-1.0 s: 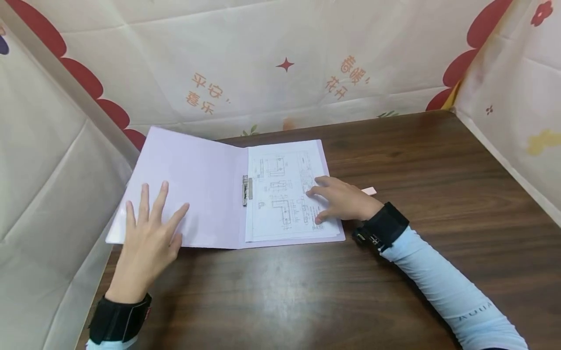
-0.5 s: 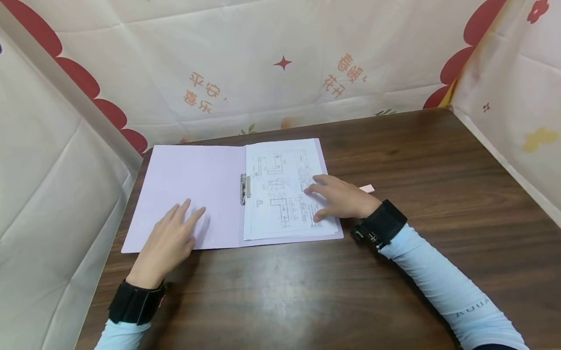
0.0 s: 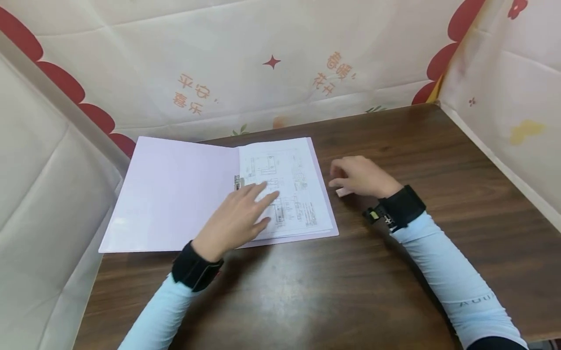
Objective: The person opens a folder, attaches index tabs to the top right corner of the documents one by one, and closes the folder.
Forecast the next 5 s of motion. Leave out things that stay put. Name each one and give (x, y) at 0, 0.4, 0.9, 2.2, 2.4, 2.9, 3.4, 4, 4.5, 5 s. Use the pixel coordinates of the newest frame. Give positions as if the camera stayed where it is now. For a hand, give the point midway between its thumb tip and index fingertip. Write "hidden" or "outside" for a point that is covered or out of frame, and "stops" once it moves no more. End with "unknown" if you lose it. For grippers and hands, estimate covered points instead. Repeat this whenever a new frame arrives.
pink index tab: hidden hidden (354, 184) (387, 167) (377, 163) (331, 148) (311, 139) stops
left hand: (283, 206) (339, 204) (351, 205) (353, 212) (354, 210) (317, 197) (308, 203) stops
right hand: (340, 184) (360, 189) (363, 185) (392, 169) (381, 165) (335, 151) (315, 136) (311, 137) (316, 135) (309, 132)

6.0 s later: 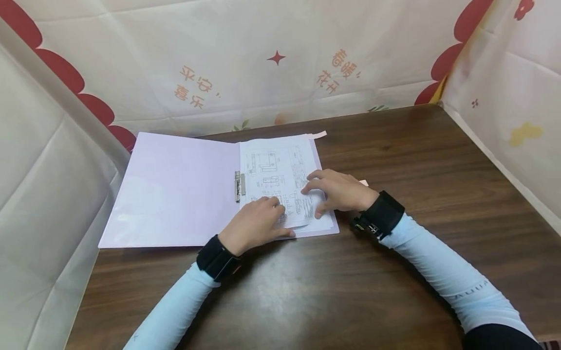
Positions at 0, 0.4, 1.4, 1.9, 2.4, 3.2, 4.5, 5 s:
technical drawing sheet: (280, 183) (278, 178) (215, 183) (210, 184) stops
pink index tab: (317, 135) (317, 135) (178, 113) (178, 138) stops
pink index tab: hidden hidden hidden hidden hidden hidden (371, 178) (375, 153)
left hand: (297, 224) (280, 214) (211, 241) (264, 212) (268, 217) (344, 212) (357, 208) (356, 209)

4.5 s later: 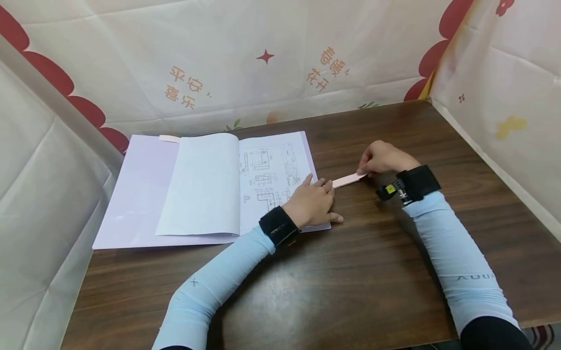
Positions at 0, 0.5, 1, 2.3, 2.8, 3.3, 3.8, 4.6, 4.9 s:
pink index tab: (361, 174) (364, 149) (329, 138) (302, 134) (301, 134) (303, 135) (304, 135) (310, 134) (310, 134)
left hand: (348, 203) (347, 204) (336, 204) (307, 213) stops
right hand: (370, 171) (365, 151) (329, 137) (306, 133) (306, 133) (312, 131) (312, 130) (317, 203) (315, 204)

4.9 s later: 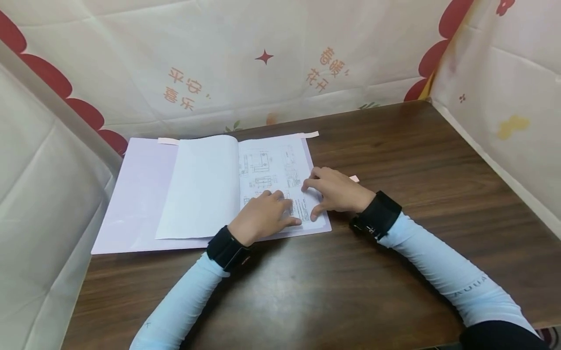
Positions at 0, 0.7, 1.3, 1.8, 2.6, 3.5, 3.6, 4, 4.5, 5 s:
technical drawing sheet: (277, 182) (273, 179) (232, 168) (206, 186) stops
pink index tab: (309, 135) (309, 135) (230, 86) (168, 135) (169, 141) stops
left hand: (304, 216) (282, 215) (227, 221) (210, 238) (242, 229) (337, 200) (340, 199) (344, 198) stops
right hand: (315, 205) (326, 187) (316, 205) (317, 206) (319, 194) (350, 183) (350, 183) (350, 180) (357, 174) (359, 176)

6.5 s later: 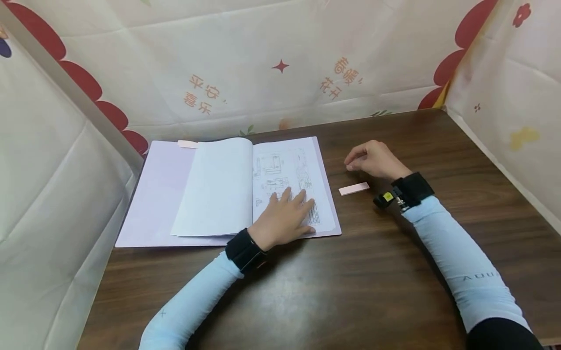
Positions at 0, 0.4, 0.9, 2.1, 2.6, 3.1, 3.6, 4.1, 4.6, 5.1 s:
technical drawing sheet: (290, 184) (290, 184) (290, 184) (290, 184) (290, 184) (290, 184) (290, 184) (287, 183) (286, 181) (249, 171)
pink index tab: (354, 162) (322, 143) (314, 140) (315, 141) (315, 141) (321, 140) (321, 140) (321, 140) (321, 140) (263, 91)
left hand: (324, 215) (316, 219) (316, 219) (316, 220) (316, 220) (316, 220) (312, 221) (305, 220) (295, 210) (238, 210)
right hand: (357, 165) (327, 141) (317, 138) (325, 138) (327, 137) (318, 165) (324, 207) (323, 194) (325, 207) (324, 213)

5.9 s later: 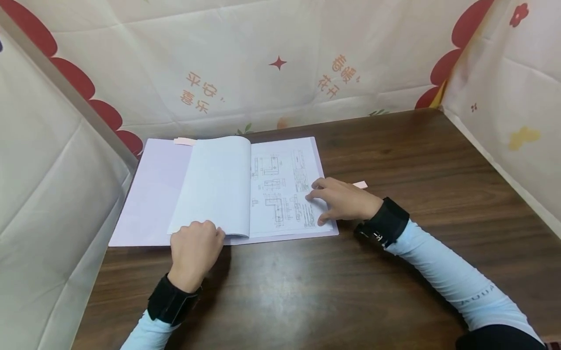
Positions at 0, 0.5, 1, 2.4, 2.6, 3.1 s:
pink index tab: hidden hidden hidden (383, 168) (377, 166) (334, 153)
left hand: (221, 238) (284, 222) (348, 204) (353, 199) (344, 198) (315, 214)
right hand: (321, 212) (349, 183) (358, 185) (389, 168) (384, 165) (340, 154)

